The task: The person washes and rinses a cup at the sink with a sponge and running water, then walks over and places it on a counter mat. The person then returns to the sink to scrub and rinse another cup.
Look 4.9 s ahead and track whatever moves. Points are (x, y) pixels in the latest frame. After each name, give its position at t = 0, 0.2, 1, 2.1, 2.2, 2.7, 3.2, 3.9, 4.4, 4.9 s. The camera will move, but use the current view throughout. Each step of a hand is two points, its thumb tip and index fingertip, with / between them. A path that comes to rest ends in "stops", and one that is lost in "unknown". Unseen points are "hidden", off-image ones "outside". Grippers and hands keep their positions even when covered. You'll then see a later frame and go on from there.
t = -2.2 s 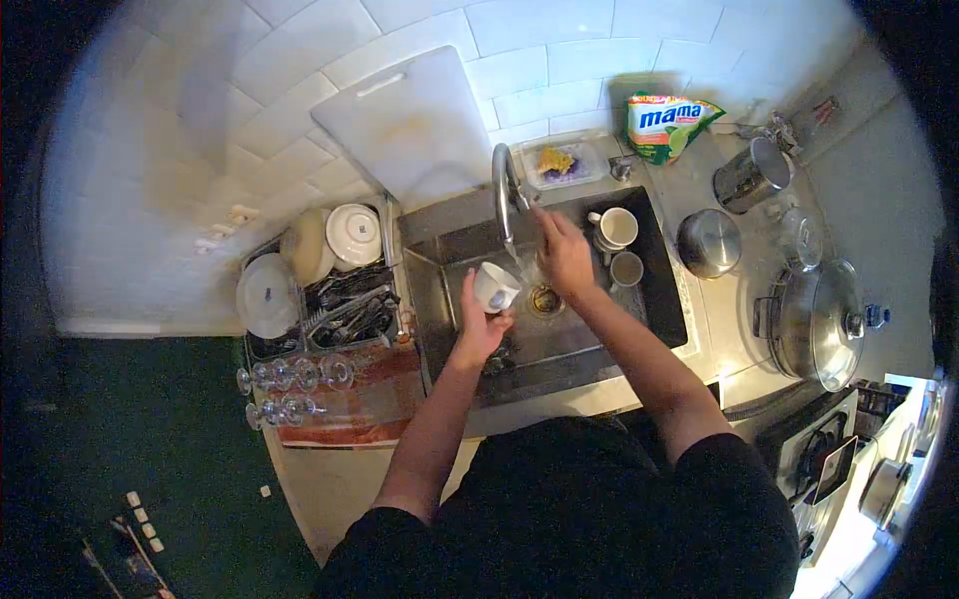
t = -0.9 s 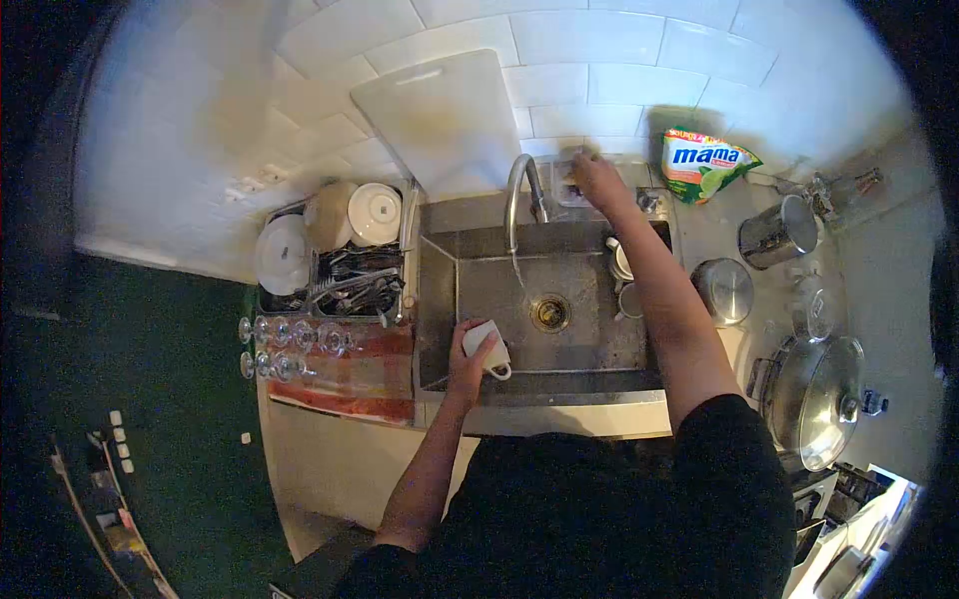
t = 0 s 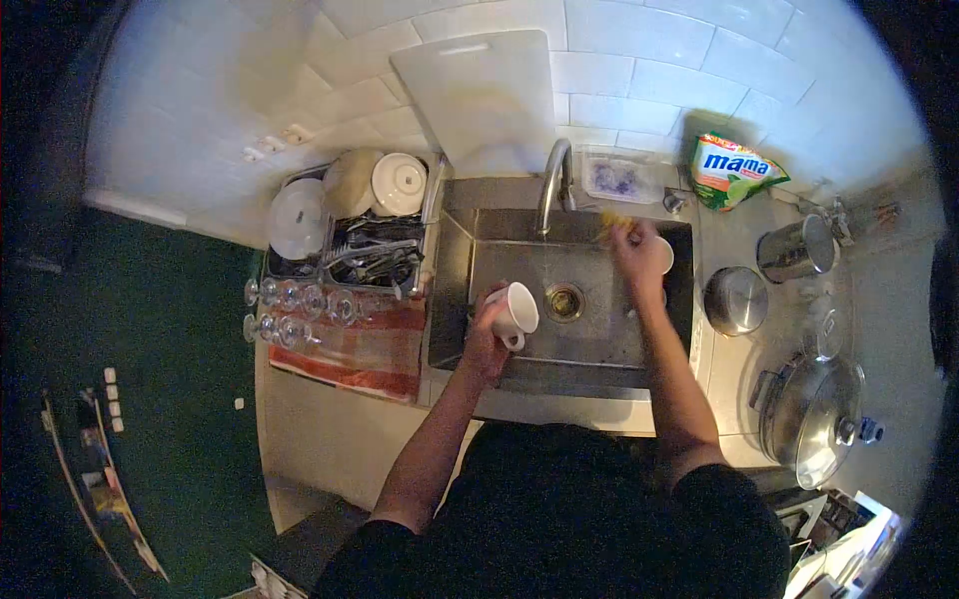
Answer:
white ceramic cup: (514, 310) (526, 306) (516, 311) (503, 286) (508, 287) (514, 294) (497, 306) (478, 310) (482, 286) (488, 301)
yellow sponge: (616, 226) (554, 281) hidden (512, 292) (501, 304) (508, 302) (493, 327) (476, 289) (442, 304) (502, 283)
left hand: (503, 302)/(506, 289) (520, 299)/(519, 280) (510, 337)/(521, 283) (495, 285)/(511, 269) (488, 274)/(517, 280) (495, 274)/(526, 288) (485, 272)/(515, 303) (465, 273)/(497, 307) (456, 266)/(487, 263) (463, 273)/(495, 267)
right hand: (616, 227)/(625, 225) (556, 284)/(558, 281) (525, 327)/(518, 312) (514, 308)/(518, 302) (506, 314)/(513, 304) (515, 314)/(523, 302) (519, 343)/(507, 325) (503, 303)/(499, 285) (464, 309)/(472, 298) (501, 283)/(501, 273)

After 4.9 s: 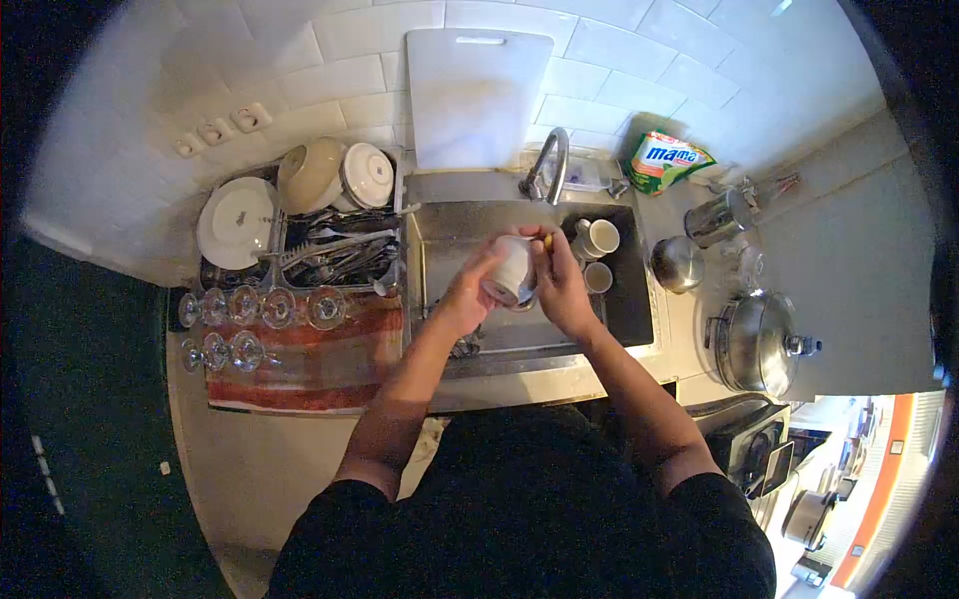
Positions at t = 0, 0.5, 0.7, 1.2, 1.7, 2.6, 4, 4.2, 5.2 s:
white ceramic cup: (509, 270) (515, 254) (519, 254) (521, 232) (524, 258) (503, 258) (518, 276) (525, 277) (507, 265)
yellow sponge: (547, 240) (545, 237) (544, 236) (547, 231) (550, 225) (512, 271) (538, 239) (538, 242) hidden
left hand: (490, 241)/(505, 240) (508, 254)/(508, 236) (495, 240)/(508, 240) (483, 244)/(513, 232) (489, 239)/(516, 235) (480, 262)/(498, 239) (475, 246)/(513, 245) (491, 248)/(511, 248) (488, 237)/(515, 235)
right hand: (536, 244)/(529, 237) (527, 267)/(521, 237) (538, 259)/(541, 212) (514, 272)/(500, 235) (550, 238)/(536, 224) (521, 280)/(519, 238) (551, 238)/(521, 231) (550, 243)/(525, 236) (531, 246)/(518, 225)

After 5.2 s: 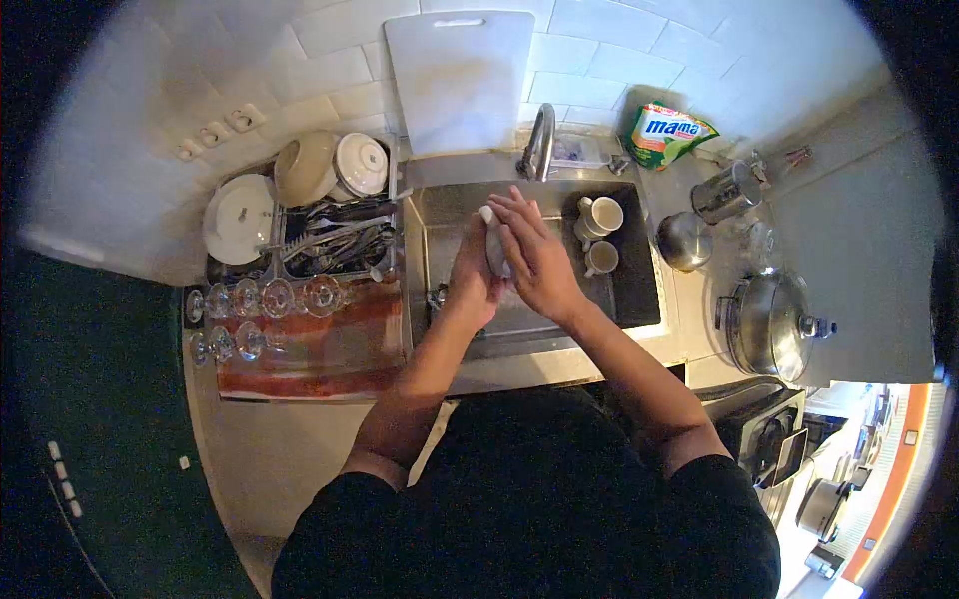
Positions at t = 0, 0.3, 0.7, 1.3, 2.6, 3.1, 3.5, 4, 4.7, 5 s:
white ceramic cup: (496, 244) (525, 244) (534, 253) (508, 239) (528, 239) (508, 244) (520, 255) (508, 262) (507, 263) (508, 271)
yellow sponge: hidden hidden hidden (521, 231) (555, 210) (528, 233) (542, 216) (522, 249) (521, 268) (536, 233)
left hand: (474, 217)/(504, 214) (514, 236)/(529, 232) (500, 237)/(530, 234) (492, 232)/(523, 221) (496, 232)/(527, 234) (488, 221)/(529, 226) (490, 235)/(522, 235) (474, 238)/(514, 241) (484, 254)/(503, 241) (472, 253)/(504, 254)
right hand: (513, 224)/(501, 203) (539, 205)/(527, 205) (540, 218)/(523, 209) (529, 244)/(523, 210) (557, 212)/(542, 212) (531, 238)/(532, 205) (552, 210)/(535, 214) (543, 269)/(526, 256) (541, 281)/(524, 261) (562, 239)/(550, 219)

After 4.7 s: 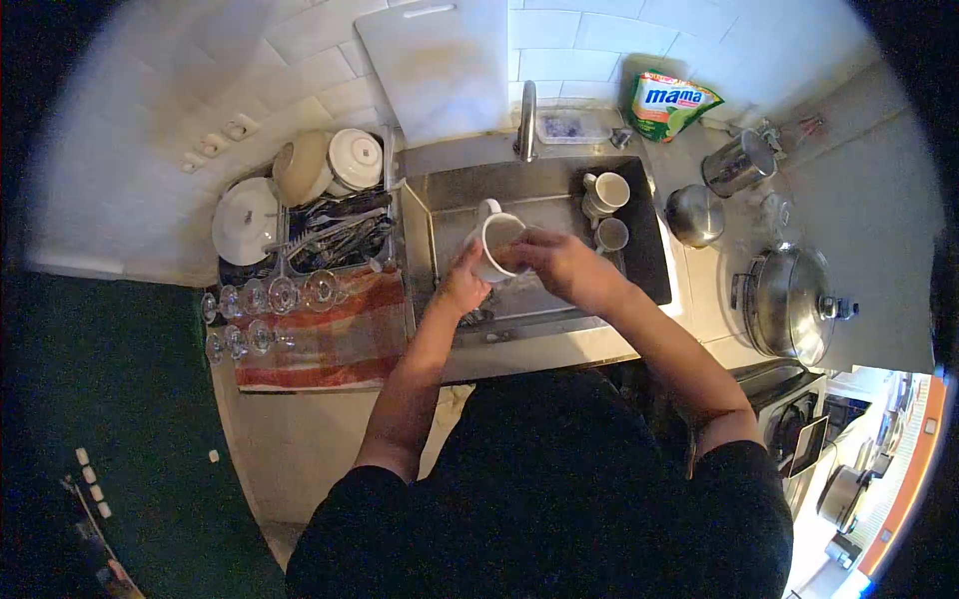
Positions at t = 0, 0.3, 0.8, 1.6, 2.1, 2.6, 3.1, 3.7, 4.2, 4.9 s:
white ceramic cup: (499, 247) (504, 254) (493, 263) (515, 201) (515, 195) (519, 187) (521, 199) (520, 189) (524, 198) (518, 201)
yellow sponge: (505, 253) (518, 216) (573, 111) (582, 117) stops
left hand: (472, 240)/(496, 225) (464, 238)/(500, 237) (464, 251)/(497, 250) (495, 189)/(517, 191) (493, 177)/(510, 185) (523, 177)/(515, 178) (509, 182)/(519, 189) (518, 177)/(518, 177) (506, 189)/(526, 193) (502, 186)/(519, 186)
right hand: (529, 265)/(510, 246) (549, 220)/(534, 200) (585, 127)/(587, 120) (529, 180)/(527, 181) (527, 172)/(525, 180) (539, 169)/(535, 176) (530, 179)/(534, 176) (528, 178)/(535, 171) (545, 174)/(545, 180) (521, 182)/(531, 181)

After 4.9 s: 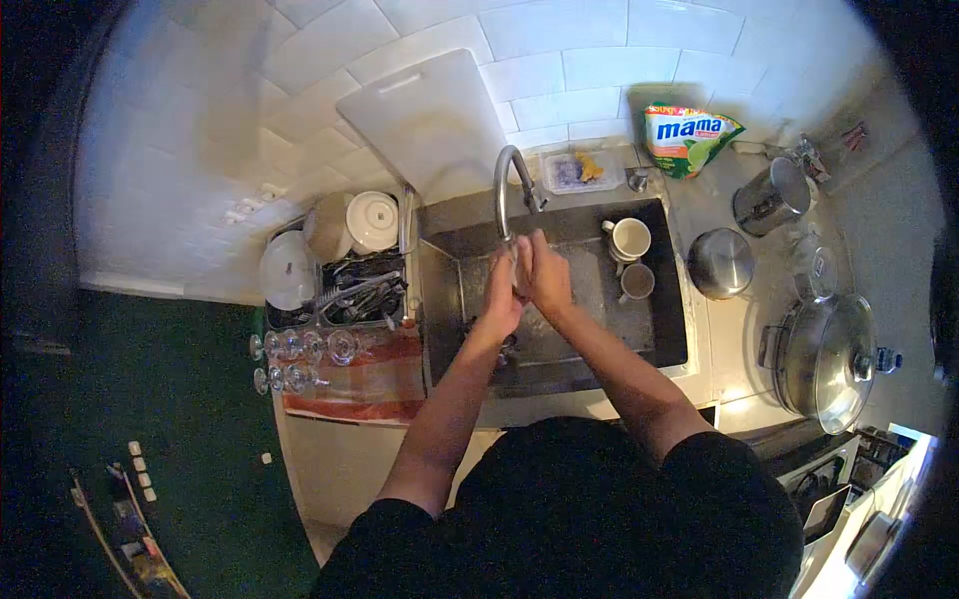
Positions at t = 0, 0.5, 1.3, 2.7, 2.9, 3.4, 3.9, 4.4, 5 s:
white ceramic cup: (517, 267) (514, 252) (519, 273) (508, 279) (517, 277) (512, 280) (509, 278) (495, 293) (514, 320)
left hand: (501, 252)/(522, 248) (510, 243)/(510, 241) (500, 254)/(523, 254) (500, 256)/(516, 257) (503, 259)/(522, 258) (496, 260)/(522, 260) (491, 264)/(511, 262) (515, 300)/(490, 277) (526, 338)/(510, 293)
right hand: (516, 249)/(529, 245) (517, 246)/(524, 234) (528, 271)/(528, 270) (513, 265)/(518, 250) (520, 261)/(524, 257) (520, 286)/(516, 273) (533, 263)/(525, 236) (561, 233)/(548, 198) (528, 311)/(537, 302)

